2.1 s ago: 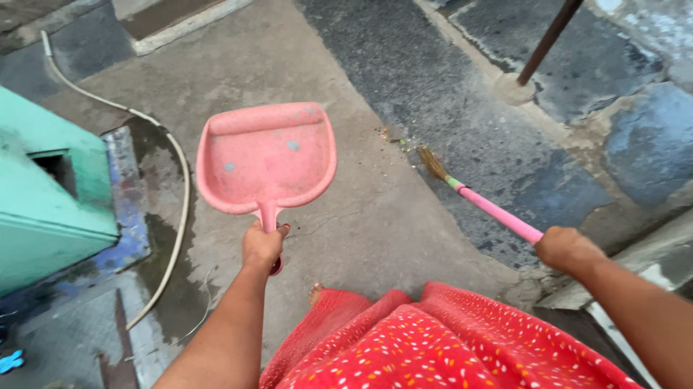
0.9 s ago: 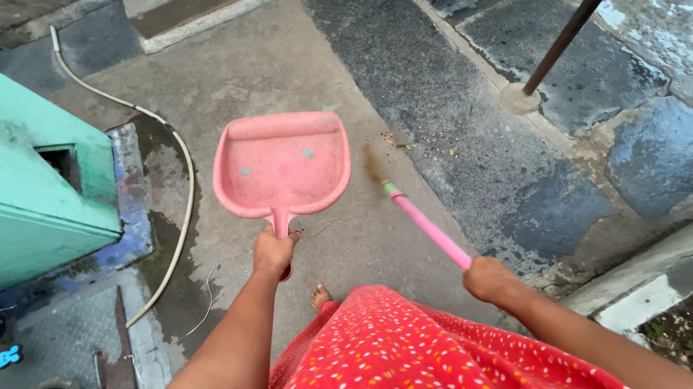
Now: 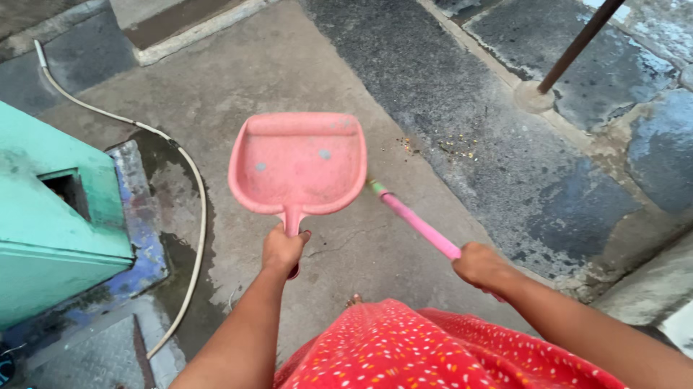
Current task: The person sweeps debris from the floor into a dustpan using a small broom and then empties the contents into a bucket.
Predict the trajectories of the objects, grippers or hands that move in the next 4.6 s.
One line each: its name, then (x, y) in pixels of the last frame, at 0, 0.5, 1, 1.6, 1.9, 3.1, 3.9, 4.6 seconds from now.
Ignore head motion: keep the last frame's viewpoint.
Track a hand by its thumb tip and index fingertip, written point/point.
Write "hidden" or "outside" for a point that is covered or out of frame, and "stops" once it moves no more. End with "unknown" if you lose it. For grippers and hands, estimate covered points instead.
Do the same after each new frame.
pink plastic dustpan: (297, 169) (254, 169) (241, 165) (234, 171) (248, 157) (249, 72) (217, 61) (246, 33)
grass broom with pink handle: (412, 217) (445, 204) (347, 209) (412, 190) (353, 187) (339, 126) (308, 105) (375, 101)
small pile of debris: (439, 147) (419, 143) (406, 142) (408, 141) (462, 144) stops
left hand: (307, 233)/(294, 234) (268, 232)/(255, 232) (255, 227)/(244, 229) (247, 231)/(237, 233) (256, 220)/(245, 222) (253, 129)/(243, 132) (214, 112)/(206, 114) (242, 84)/(233, 86)
right hand: (458, 261)/(466, 267) (476, 228)/(484, 242) (380, 236)/(386, 242) (417, 221)/(427, 225) (370, 210)/(373, 211) (358, 139)/(363, 145) (316, 132)/(322, 138) (391, 112)/(390, 121)

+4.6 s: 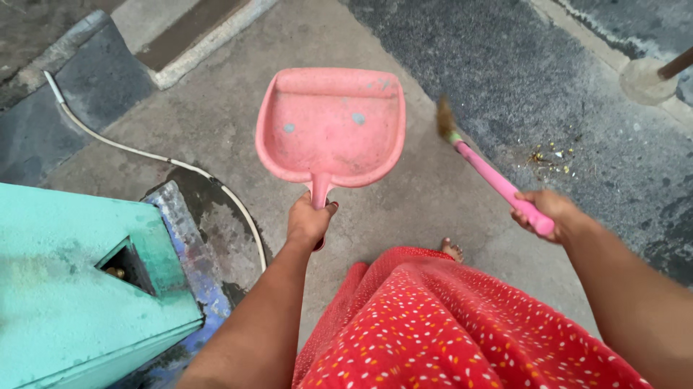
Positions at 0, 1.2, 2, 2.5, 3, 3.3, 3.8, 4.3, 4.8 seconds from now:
pink plastic dustpan: (329, 132) (315, 173) (435, 191) (484, 220) (507, 228) (510, 228) (525, 217) (529, 217) (520, 184)
grass broom with pink handle: (489, 174) (484, 234) (568, 299) (661, 312) outside (677, 332) outside (660, 316) outside
small pile of debris: (549, 159) (549, 159) (549, 159) (549, 159) (549, 159) (549, 159) (690, 222) (565, 147) (565, 147)
left hand: (334, 206)/(321, 205) (313, 248)/(301, 244) (427, 273)/(410, 267) (485, 303)/(464, 298) (502, 314)/(478, 305) (505, 314)/(480, 304) (513, 305)/(489, 296) (513, 305)/(487, 293) (499, 265)/(476, 253)
right hand: (518, 194)/(513, 202) (517, 265)/(519, 273) (638, 372)/(634, 356) outside outside outside outside outside outside

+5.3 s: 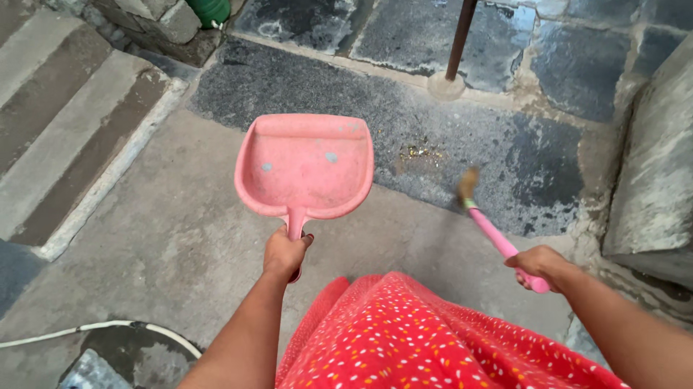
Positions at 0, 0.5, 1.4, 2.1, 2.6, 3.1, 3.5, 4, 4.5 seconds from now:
pink plastic dustpan: (303, 171) (299, 167) (366, 129) (364, 120) (358, 83) (394, 134) (393, 119) (362, 165) (374, 169)
grass broom with pink handle: (492, 231) (517, 214) (581, 125) (543, 79) (541, 71) (496, 62) (533, 80) (459, 160) (502, 163)
left hand: (309, 238)/(296, 238) (310, 231)/(299, 231) (395, 189)/(385, 196) (394, 173)/(385, 180) (391, 129)/(382, 138) (443, 167)/(437, 177) (439, 160)/(432, 169) (406, 214)/(397, 223) (413, 221)/(400, 228)
right hand: (507, 261)/(512, 269) (548, 263)/(554, 261) (606, 152)/(613, 155) (593, 100)/(589, 96) (617, 72)/(601, 63) (536, 68)/(537, 66) (614, 64)/(592, 63) (502, 163)/(493, 164) (568, 189)/(555, 182)

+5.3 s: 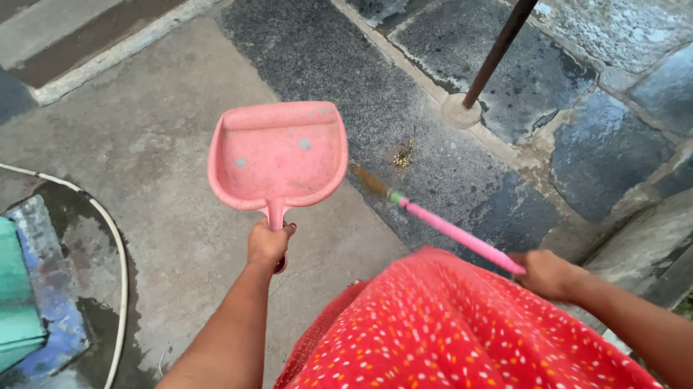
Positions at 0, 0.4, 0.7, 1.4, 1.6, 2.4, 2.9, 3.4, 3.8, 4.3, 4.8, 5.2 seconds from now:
pink plastic dustpan: (278, 161) (288, 169) (299, 177) (299, 183) (310, 186) (305, 152) (341, 174) (373, 194) stops
grass broom with pink handle: (442, 225) (472, 228) (498, 205) (532, 206) (528, 177) (512, 173) (514, 160) (477, 151) (458, 153) (476, 163) (469, 187) (468, 188)
small pile of debris: (403, 158) (403, 158) (424, 156) (405, 156) (405, 156) (405, 156) (405, 156) (405, 156) (405, 156) (405, 156) (405, 156) (395, 166)
left hand: (293, 228)/(283, 229) (303, 236)/(291, 237) (315, 244)/(301, 244) (317, 254)/(302, 254) (314, 257)/(299, 255) (284, 205)/(272, 200) (338, 214)/(325, 220) (365, 207)/(355, 209) (365, 205)/(358, 209) (367, 209)/(361, 214) (369, 209)/(364, 214) (370, 204)/(366, 208)
right hand: (516, 276)/(506, 262) (565, 260)/(555, 251) (572, 252)/(560, 234) (563, 252)/(553, 267) (542, 250)/(550, 268) (494, 203)/(513, 217) (514, 191)/(534, 194) (481, 170)/(499, 166) (462, 170)/(476, 166) (480, 188)/(491, 191) (481, 214)/(485, 213) (494, 217)/(498, 215)

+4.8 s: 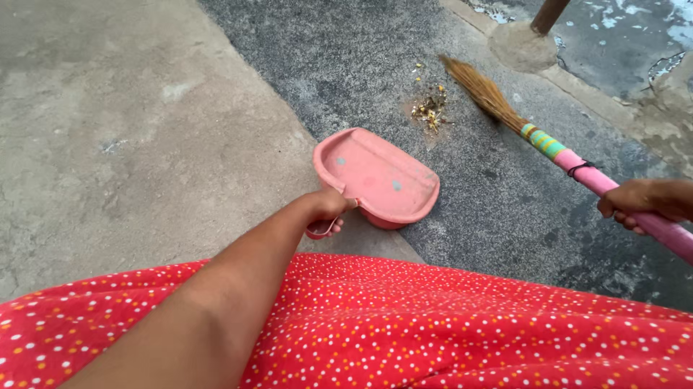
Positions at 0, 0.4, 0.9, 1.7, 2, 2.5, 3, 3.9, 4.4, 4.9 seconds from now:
pink plastic dustpan: (374, 180) (375, 174) (369, 171) (360, 171) (349, 173) (345, 173) (320, 177) (302, 171) stops
grass broom with pink handle: (568, 161) (565, 164) (559, 163) (547, 132) (504, 182) (560, 125) (531, 114) (468, 177) (503, 215) (534, 186)
small pile of debris: (430, 109) (410, 127) (411, 127) (370, 155) (358, 160) (350, 154) (330, 158) (316, 155) stops
left hand: (358, 201)/(347, 213) (360, 192)/(351, 202) (352, 187)/(341, 198) (348, 188)/(336, 198) (334, 191)/(325, 202) (326, 190)/(318, 200) (295, 194)/(287, 206) (272, 182)/(260, 192) (273, 182)/(260, 192) (275, 188)/(262, 202)
right hand: (603, 216)/(616, 214) (640, 223)/(651, 219) (615, 223)/(627, 218) (618, 195)/(624, 186) (579, 231)/(578, 224) (580, 164)/(598, 184) (559, 158)/(568, 143) (490, 185)/(521, 206) (528, 223)/(550, 250) (555, 194)/(583, 222)

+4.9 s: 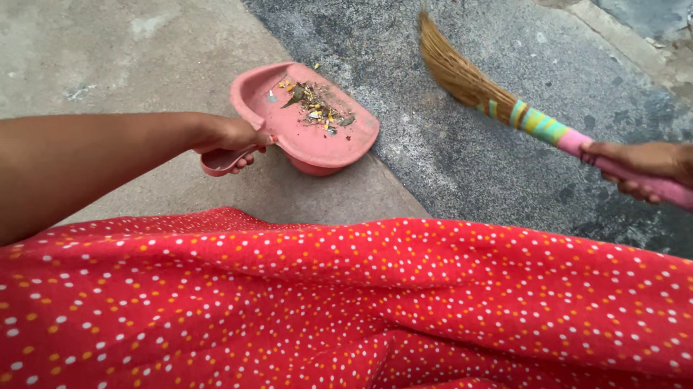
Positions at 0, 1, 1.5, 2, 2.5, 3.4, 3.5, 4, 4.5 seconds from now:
pink plastic dustpan: (303, 121) (311, 121) (312, 119) (325, 80) (268, 32) (247, 29) (260, 31) (291, 73) (300, 95)
grass broom with pink handle: (561, 136) (525, 121) (490, 122) (564, 93) (514, 158) (549, 161) (562, 123) (655, 32) (550, 87)
small pile of debris: (317, 107) (325, 107) (327, 104) (353, 49) (273, 56) (246, 52) (258, 59) (277, 101) (288, 114)
left hand: (272, 138)/(258, 153) (280, 140)/(266, 155) (279, 136)/(267, 152) (270, 126)/(259, 135) (235, 70)/(233, 84) (219, 68)/(216, 81) (228, 73)/(226, 88) (259, 104)/(248, 120) (269, 114)/(255, 127)
right hand: (584, 145)/(613, 175) (556, 126)/(583, 159) (503, 127)/(532, 151) (581, 109)/(620, 147) (541, 173)/(569, 181) (614, 169)/(629, 151) (623, 137)/(641, 123) (657, 64)/(689, 81) (580, 112)/(581, 128)

